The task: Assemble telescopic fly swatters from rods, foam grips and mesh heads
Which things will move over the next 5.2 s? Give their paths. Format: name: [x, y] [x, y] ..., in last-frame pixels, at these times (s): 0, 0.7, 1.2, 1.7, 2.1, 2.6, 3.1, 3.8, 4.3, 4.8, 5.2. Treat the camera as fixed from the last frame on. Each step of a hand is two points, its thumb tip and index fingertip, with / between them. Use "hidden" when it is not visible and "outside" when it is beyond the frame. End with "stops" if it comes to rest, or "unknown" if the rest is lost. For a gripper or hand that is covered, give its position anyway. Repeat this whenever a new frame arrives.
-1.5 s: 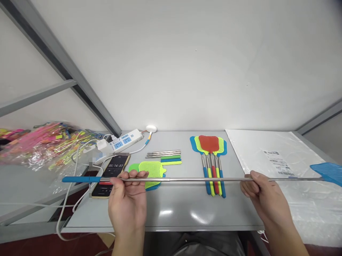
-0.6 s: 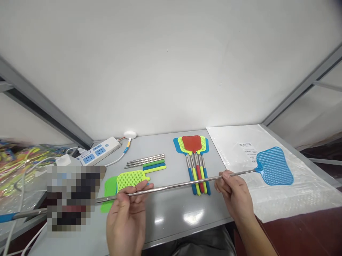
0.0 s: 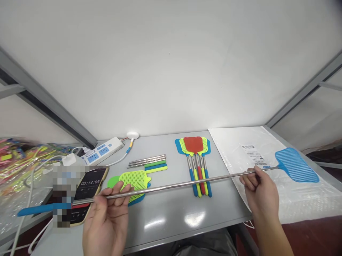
blue telescopic fly swatter: [179, 185] [213, 177] [214, 169] [213, 169] [204, 177] [190, 175] [216, 174] [203, 179] [203, 176] [188, 177] [181, 175]
left hand: [99, 191]/[110, 192] [126, 188]/[138, 187] [160, 172]/[166, 173] [108, 180]/[122, 179] [126, 191]/[143, 188] [122, 186]/[133, 183] [107, 188]/[115, 188] [103, 191]/[121, 188] [113, 193]/[123, 194] [144, 194]/[143, 192] [141, 201]/[140, 207]
right hand: [254, 167]/[258, 180] [236, 166]/[236, 167] [208, 166]/[201, 169] [233, 160]/[224, 161] [211, 168]/[202, 164] [215, 164]/[204, 165] [239, 155]/[223, 151] [239, 158]/[232, 152] [230, 155]/[220, 150] [206, 160]/[190, 158] [221, 157]/[209, 156]

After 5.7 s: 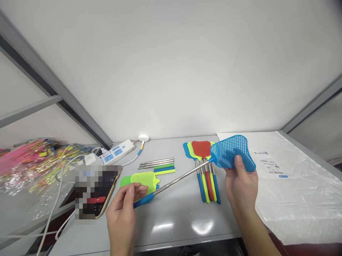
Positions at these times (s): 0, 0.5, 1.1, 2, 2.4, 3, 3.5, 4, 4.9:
blue telescopic fly swatter: [191, 172] [203, 170] [219, 170] [208, 173] [205, 166] [202, 165] [204, 164] [204, 164] [200, 168]
left hand: [132, 189]/[138, 188] [156, 184]/[158, 187] [175, 194]/[171, 210] [195, 192]/[195, 195] [207, 171]/[204, 181] [203, 168]/[202, 176] [204, 169]/[203, 176] [201, 168]/[201, 175] [164, 195]/[167, 196]
right hand: [239, 154]/[238, 151] [238, 151]/[236, 148] [242, 149]/[236, 154] [213, 162]/[205, 168] [225, 168]/[224, 158] [222, 170]/[219, 169] [218, 171]/[215, 171] [219, 171]/[215, 171] [187, 182]/[182, 179]

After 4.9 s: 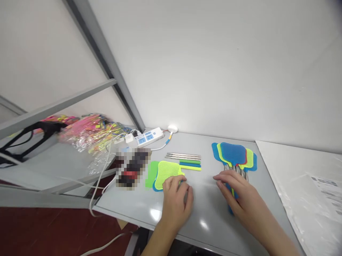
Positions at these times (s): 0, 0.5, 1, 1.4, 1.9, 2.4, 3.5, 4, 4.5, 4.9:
telescopic metal rod: [184, 154] [181, 155] [185, 154] [203, 143] [299, 197] [291, 201] [289, 200] [287, 199] [251, 191] [211, 175]
neon yellow foam grip: [190, 168] [190, 168] [190, 168] [190, 168] [190, 168] [194, 169] [192, 168] [193, 171] [196, 174] [177, 181]
blue foam grip: [190, 164] [190, 164] [190, 164] [190, 164] [190, 164] [197, 166] [213, 178] [212, 177] [212, 177] [209, 177]
left hand: [189, 188]/[192, 190] [198, 189]/[195, 174] [189, 185]/[190, 173] [188, 183]/[189, 171] [191, 172]/[191, 163] [198, 174]/[199, 168] [207, 182]/[209, 174] [201, 176]/[201, 167] [195, 175]/[195, 175] [179, 182]/[178, 175]
right hand: [220, 185]/[213, 180] [187, 153]/[187, 156] [188, 155]/[188, 156] [210, 148]/[208, 148] [284, 198]/[285, 215] [275, 196]/[278, 211] [275, 196]/[280, 214] [273, 196]/[281, 215] [244, 194]/[253, 208] [214, 179]/[213, 176]

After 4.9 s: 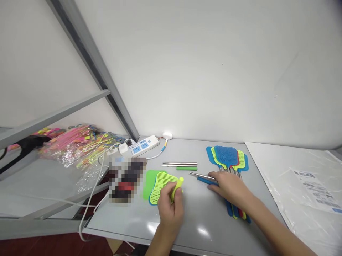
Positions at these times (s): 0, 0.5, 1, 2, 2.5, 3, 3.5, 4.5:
telescopic metal rod: [209, 178] [191, 173] [253, 213] [256, 226] [240, 214] [222, 200] [218, 201] hidden
neon yellow foam grip: [177, 188] [168, 206] [201, 225] [213, 227] [218, 218] hidden hidden hidden
blue foam grip: [207, 181] [187, 174] [192, 176] stops
neon yellow mesh swatter head: [161, 184] [161, 184] [161, 184] [161, 184] [161, 184] [161, 184] [161, 184] [166, 192]
left hand: [179, 189]/[177, 182] [170, 208]/[166, 206] [208, 219]/[208, 228] [223, 221]/[219, 234] [225, 212]/[221, 224] [213, 211]/[216, 209] [215, 208]/[219, 201] unknown
right hand: [212, 183]/[211, 180] [194, 176]/[192, 174] [239, 206]/[226, 219] [226, 219]/[228, 240] [237, 210]/[236, 237] [209, 192]/[213, 215] [203, 190]/[212, 209] [170, 202]/[170, 185]

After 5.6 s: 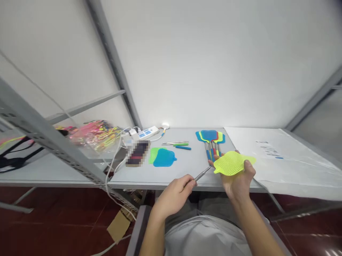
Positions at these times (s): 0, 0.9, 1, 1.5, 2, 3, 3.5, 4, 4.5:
telescopic metal rod: [200, 176] [231, 183] [231, 186] [233, 189] [237, 192] [222, 180] [222, 182] [229, 178] [234, 175]
neon yellow mesh swatter head: [233, 163] [268, 171] [268, 171] [272, 173] [274, 173] [252, 157] [250, 159] [294, 157] [297, 152]
left hand: [193, 181]/[196, 190] [223, 192]/[223, 199] [223, 192]/[223, 201] [225, 195]/[224, 207] [232, 197]/[230, 211] [220, 188]/[219, 194] [222, 187]/[225, 189] [203, 188]/[202, 196] [201, 189]/[198, 199]
right hand: [245, 158]/[234, 152] [301, 176]/[279, 147] [303, 177]/[279, 147] [300, 178]/[281, 150] [301, 177]/[282, 153] [237, 167]/[226, 172] [227, 174]/[222, 177] [260, 164]/[255, 167] [235, 168]/[226, 179]

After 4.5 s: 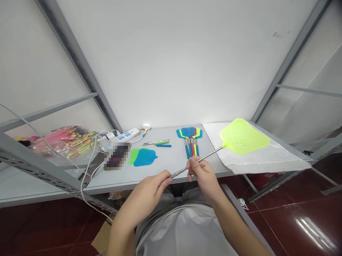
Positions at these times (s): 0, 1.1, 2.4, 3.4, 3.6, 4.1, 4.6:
telescopic metal rod: [197, 162] [213, 158] [161, 166] [170, 162] [176, 163] [164, 166] [163, 165]
neon yellow foam grip: hidden [138, 161] [41, 185] [59, 179] [78, 179] [69, 187] [92, 179]
neon yellow mesh swatter head: [243, 137] [294, 152] [259, 147] [273, 145] [275, 147] [242, 145] [232, 148]
left hand: [170, 178]/[169, 188] [185, 178]/[190, 183] [142, 163]/[156, 162] [101, 169]/[114, 170] [115, 167]/[129, 168] [123, 170]/[139, 170] [125, 168]/[141, 168]
right hand: [195, 156]/[192, 166] [201, 153]/[197, 159] [198, 154]/[194, 160] [257, 141]/[249, 148] [261, 142]/[251, 150] [219, 149]/[207, 154] [196, 155]/[186, 157]

